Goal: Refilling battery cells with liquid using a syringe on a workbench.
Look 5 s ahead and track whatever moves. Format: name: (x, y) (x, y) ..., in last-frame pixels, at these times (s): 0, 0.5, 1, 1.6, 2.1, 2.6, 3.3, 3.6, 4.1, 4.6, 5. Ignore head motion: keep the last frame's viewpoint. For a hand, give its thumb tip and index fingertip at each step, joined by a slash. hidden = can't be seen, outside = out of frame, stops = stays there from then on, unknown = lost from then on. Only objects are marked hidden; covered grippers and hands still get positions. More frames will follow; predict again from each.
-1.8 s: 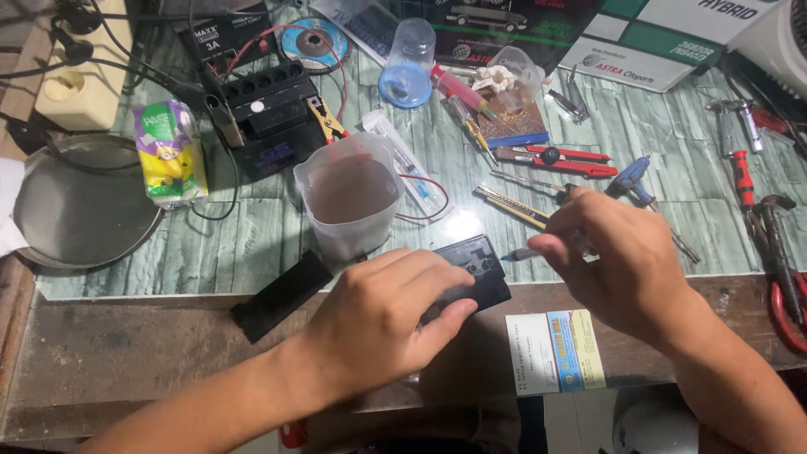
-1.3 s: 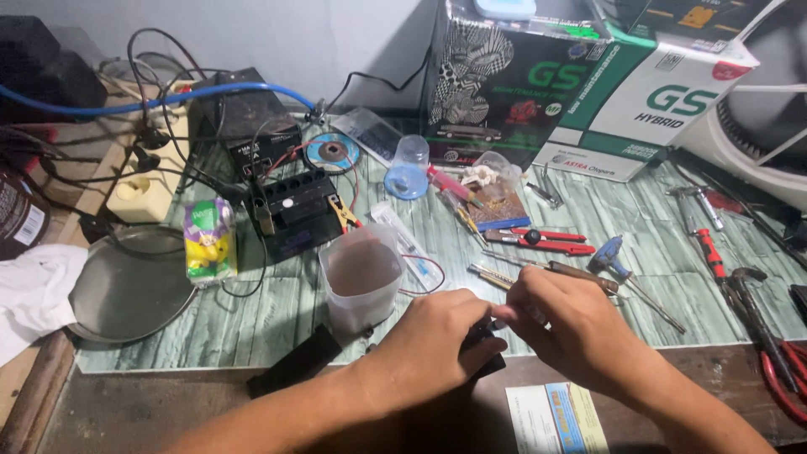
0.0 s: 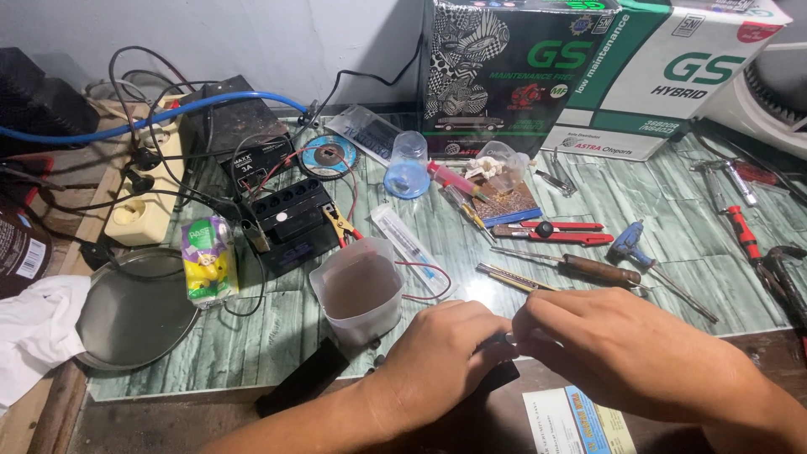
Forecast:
left hand: (504, 353)/(504, 334) (508, 361)/(504, 330) (507, 366)/(503, 329) (508, 367)/(504, 330) stops

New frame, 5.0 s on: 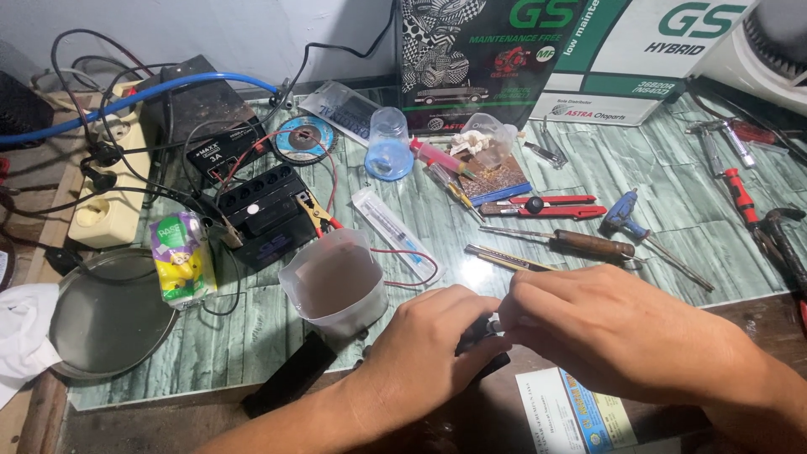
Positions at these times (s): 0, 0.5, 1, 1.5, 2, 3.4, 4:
small black battery: (477, 342) (477, 343) (477, 343) (477, 343) (474, 340) (476, 360) (478, 363)
left hand: (506, 354)/(497, 311) (506, 354)/(495, 313) (506, 354)/(494, 313) (504, 355)/(495, 313) (502, 365)/(490, 306) (483, 342)/(489, 319) (478, 342)/(485, 328)
right hand: (519, 349)/(528, 325) (519, 350)/(525, 327) (514, 347)/(524, 326) (517, 346)/(524, 324) (518, 345)/(527, 319) (517, 340)/(511, 300) (518, 352)/(537, 309)

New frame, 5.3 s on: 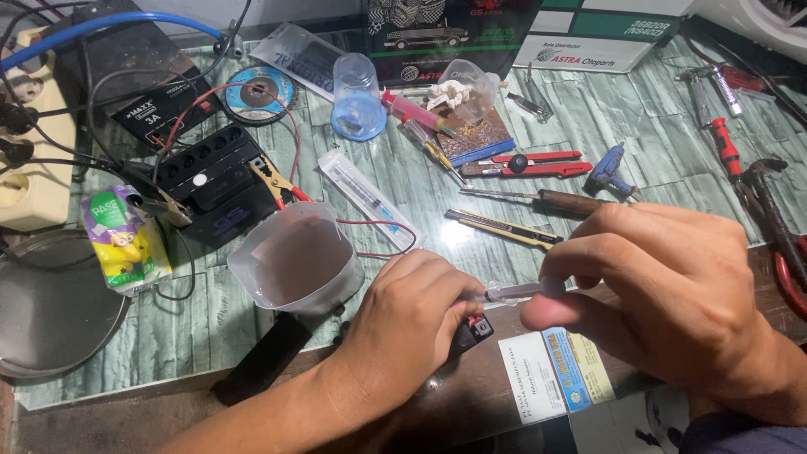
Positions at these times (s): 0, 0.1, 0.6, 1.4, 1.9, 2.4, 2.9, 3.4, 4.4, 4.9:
small black battery: (465, 330) (465, 331) (464, 329) (464, 329) (464, 328) (462, 328) (455, 330) (452, 328) (452, 347) (451, 348)
clear syringe with blue needle hub: (512, 293) (514, 292) (515, 289) (514, 286) (502, 292) (497, 295) (506, 293) (506, 288) (522, 280) (515, 268)
left hand: (472, 310)/(472, 297) (472, 310)/(472, 297) (469, 307)/(471, 295) (470, 307)/(470, 293) (466, 312)/(467, 293) (460, 310)/(465, 295) (460, 307)/(464, 295) (461, 305)/(461, 291) (430, 364)/(435, 290) (445, 365)/(426, 285)
right hand: (523, 319)/(559, 266) (525, 318)/(562, 263) (532, 311)/(571, 256) (535, 307)/(572, 254) (508, 314)/(536, 265) (500, 322)/(530, 273) (539, 308)/(572, 258) (545, 296)/(590, 248) (512, 326)/(514, 307) (522, 318)/(524, 302)

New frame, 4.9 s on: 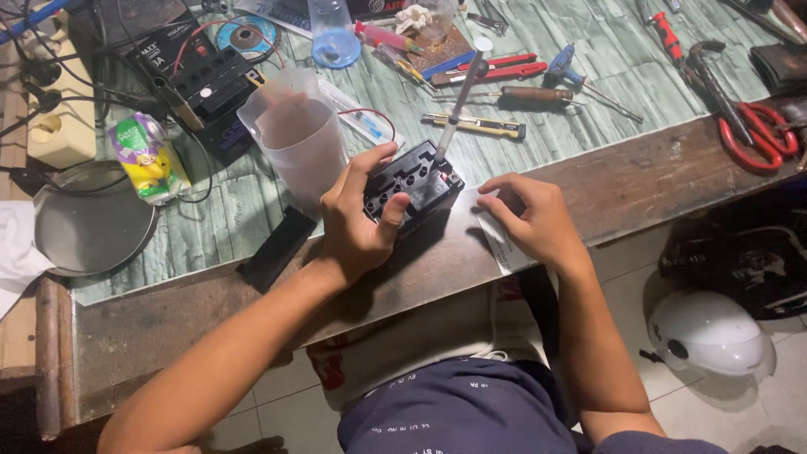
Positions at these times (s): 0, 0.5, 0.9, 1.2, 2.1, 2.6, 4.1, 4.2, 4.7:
small black battery: (414, 193) (429, 201) (421, 201) (425, 200) (426, 199) (425, 200) (423, 228) stops
clear syringe with blue needle hub: (455, 115) (465, 107) (459, 106) (453, 103) (456, 103) (455, 103) (484, 157) (500, 142) (445, 84)
left hand: (407, 197)/(391, 148) (437, 232)/(403, 160) (404, 222)/(397, 138) (426, 249)/(407, 144) (422, 245)/(408, 143) (421, 243)/(408, 141) (376, 218)/(424, 180) (377, 219)/(425, 181) (374, 225)/(424, 184)
right hand: (484, 200)/(485, 189) (448, 244)/(458, 152) (432, 246)/(453, 156) (442, 241)/(462, 154) (443, 243)/(460, 155) (440, 243)/(459, 157) (567, 137)/(477, 163) (567, 113)/(491, 180) outside/(538, 77)

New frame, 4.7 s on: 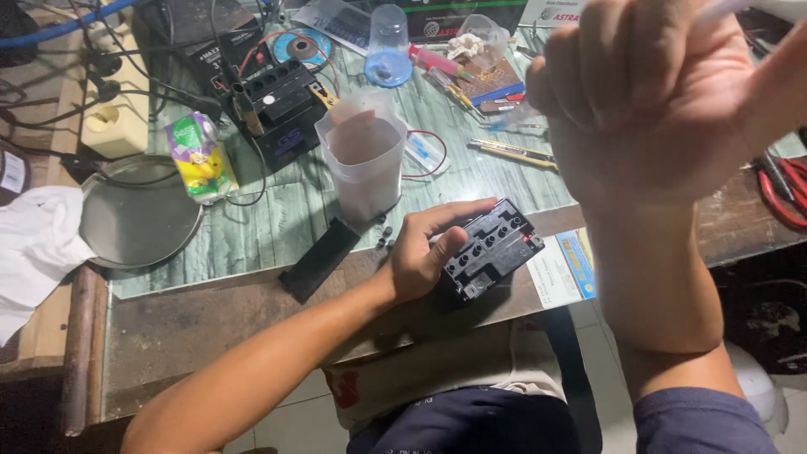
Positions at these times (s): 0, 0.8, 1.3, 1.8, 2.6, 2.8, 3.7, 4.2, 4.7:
small black battery: (490, 248) (481, 257) (483, 259) (482, 260) (483, 260) (484, 261) (482, 264) (480, 262) (494, 255)
clear syringe with blue needle hub: (536, 111) (465, 41) (446, 59) (422, 79) (608, 160) (581, 190) (527, 209) (525, 220) (511, 221)
left hand: (454, 236)/(489, 205) (458, 240)/(489, 208) (464, 240)/(492, 209) (464, 239)/(490, 211) (448, 248)/(484, 215) (449, 249)/(483, 217) (450, 249)/(482, 216) (438, 231)/(476, 206) (518, 246)/(508, 211)
right hand: outside/(639, 107) outside/(496, 65) outside/(461, 51) (465, 20)/(440, 24) (773, 67)/(670, 116) (672, 112)/(601, 163) (562, 154)/(521, 186) (552, 203)/(496, 189) (515, 213)/(525, 183)

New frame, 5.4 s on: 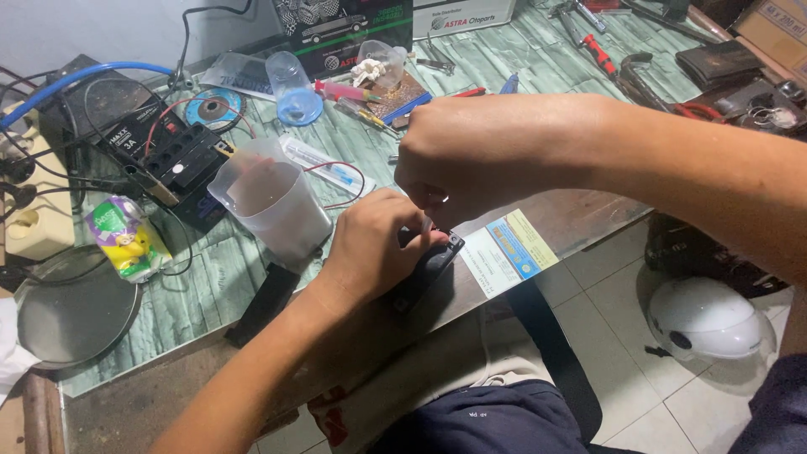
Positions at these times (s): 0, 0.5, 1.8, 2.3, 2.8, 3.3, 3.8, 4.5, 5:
small black battery: (425, 269) (424, 267) (423, 262) (423, 264) (423, 265) (423, 266) (422, 267) (419, 252) (420, 254)
clear syringe with blue needle hub: (429, 217) (429, 217) (429, 203) (432, 198) (433, 195) (434, 194) (431, 196) (428, 211) (421, 222)
left hand: (440, 239)/(420, 236) (441, 239)/(429, 230) (442, 239)/(413, 234) (443, 240)/(414, 234) (441, 240)/(417, 234) (440, 242)/(418, 234) (440, 243)/(417, 233) (453, 263)/(425, 186) (452, 277)/(427, 174)
right hand: (429, 219)/(432, 208) (443, 198)/(438, 197) (452, 169)/(457, 170) (455, 165)/(450, 163) (454, 176)/(457, 163) stops

